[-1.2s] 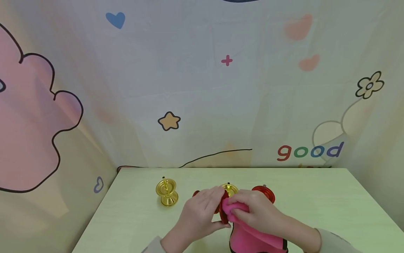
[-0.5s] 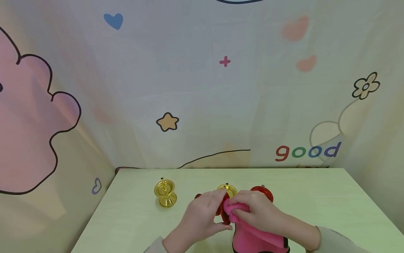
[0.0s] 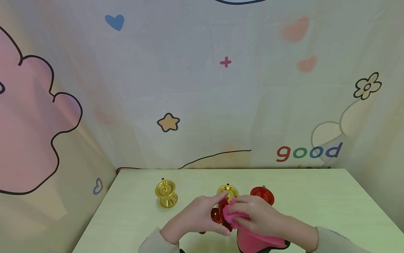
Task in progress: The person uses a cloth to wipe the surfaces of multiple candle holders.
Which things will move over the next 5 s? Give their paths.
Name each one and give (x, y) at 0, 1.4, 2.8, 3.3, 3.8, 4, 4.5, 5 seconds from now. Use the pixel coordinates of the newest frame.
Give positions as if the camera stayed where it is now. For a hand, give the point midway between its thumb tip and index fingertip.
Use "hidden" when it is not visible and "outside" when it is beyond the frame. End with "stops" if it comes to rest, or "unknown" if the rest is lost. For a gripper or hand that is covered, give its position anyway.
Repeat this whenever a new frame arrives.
red candle holder: (218, 214) (216, 219) (223, 211) (219, 209) (218, 210) (220, 213) (223, 214) (229, 222)
pink cloth with black trim: (252, 237) (252, 239) (250, 228) (244, 231) (243, 231) (246, 231) (252, 230) (259, 232)
right hand: (228, 212) (227, 214) (236, 192) (229, 201) (229, 201) (230, 202) (235, 200) (236, 202)

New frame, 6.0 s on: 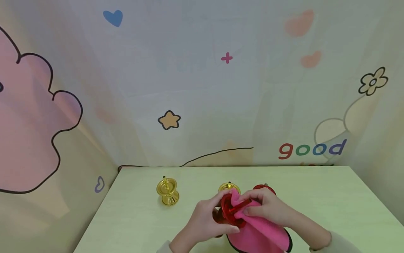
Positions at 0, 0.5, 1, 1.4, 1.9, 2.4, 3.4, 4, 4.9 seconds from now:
red candle holder: (230, 213) (222, 200) (224, 215) (224, 204) (224, 203) (227, 210) (227, 222) (218, 204) (222, 209)
pink cloth with black trim: (258, 231) (247, 224) (254, 229) (251, 226) (252, 228) (258, 230) (260, 232) (248, 212) (250, 232)
left hand: (237, 203) (225, 190) (227, 194) (224, 188) (232, 194) (229, 195) (235, 207) (217, 188) (222, 193)
right hand: (238, 200) (235, 192) (236, 200) (236, 195) (236, 197) (239, 199) (238, 207) (244, 187) (237, 201)

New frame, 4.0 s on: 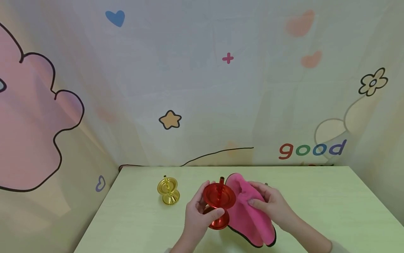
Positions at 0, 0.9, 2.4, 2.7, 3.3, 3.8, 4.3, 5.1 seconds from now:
red candle holder: (218, 203) (223, 208) (224, 203) (227, 211) (225, 199) (226, 205) (225, 199) (225, 199)
pink cloth with black trim: (249, 212) (251, 230) (251, 225) (254, 228) (249, 221) stops
left hand: (218, 187) (223, 192) (221, 187) (222, 188) (224, 183) stops
right hand: (244, 187) (238, 200) (243, 198) (245, 200) (241, 195) stops

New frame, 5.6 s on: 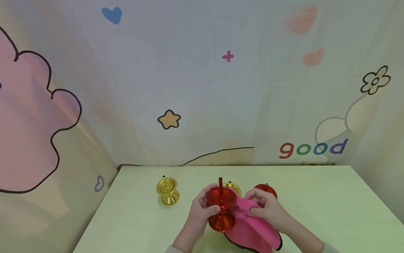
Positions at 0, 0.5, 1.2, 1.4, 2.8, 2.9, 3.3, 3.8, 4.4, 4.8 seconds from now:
red candle holder: (222, 206) (203, 190) (205, 187) (204, 188) (198, 190) stops
gold candle holder: (232, 189) (232, 189) (232, 189) (232, 189) (232, 189) (232, 189) (232, 189) (231, 196) (233, 200) (236, 206)
pink cloth with black trim: (251, 226) (261, 226) (267, 230) (267, 230) (273, 228) (273, 228) (275, 228) (275, 229) (279, 225) (275, 216)
left hand: (221, 187) (205, 180) (206, 177) (206, 178) (223, 185) (226, 185) (228, 185) (231, 187) (234, 191) (237, 198)
right hand: (244, 200) (257, 204) (263, 210) (264, 210) (269, 208) (270, 207) (272, 208) (271, 208) (274, 203) (271, 192)

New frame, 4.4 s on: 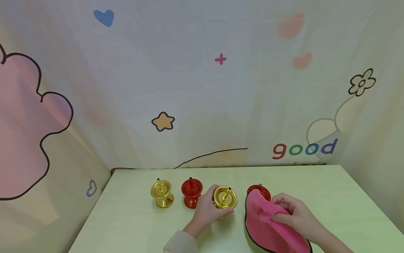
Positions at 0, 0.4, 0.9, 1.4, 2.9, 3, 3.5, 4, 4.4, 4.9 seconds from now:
gold candle holder: (224, 200) (226, 204) (228, 207) (225, 205) (221, 206) (221, 206) (224, 208) (228, 212) (230, 210) (226, 214)
pink cloth with black trim: (272, 225) (268, 215) (260, 210) (254, 217) (245, 209) (245, 210) (259, 226) (262, 231) (260, 230) (261, 233)
left hand: (228, 193) (231, 199) (233, 203) (232, 202) (231, 202) (231, 202) (230, 204) (237, 208) stops
right hand: (267, 203) (264, 192) (248, 188) (240, 195) (238, 209) (235, 209) (234, 207) (238, 208) (238, 204) (237, 210)

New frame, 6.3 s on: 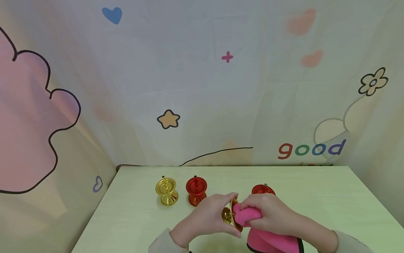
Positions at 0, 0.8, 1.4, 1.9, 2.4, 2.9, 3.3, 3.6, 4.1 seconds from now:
gold candle holder: (230, 214) (234, 213) (226, 209) (230, 207) (227, 205) (229, 209) (233, 215) (231, 215) (234, 212)
pink cloth with black trim: (267, 234) (266, 231) (272, 218) (262, 224) (255, 223) (256, 227) (260, 228) stops
left hand: (240, 208) (240, 208) (234, 202) (239, 198) (235, 194) (237, 200) (237, 201) (237, 203) (235, 199)
right hand: (241, 210) (242, 207) (254, 185) (243, 191) (239, 191) (239, 195) (242, 197) (244, 199) (247, 196)

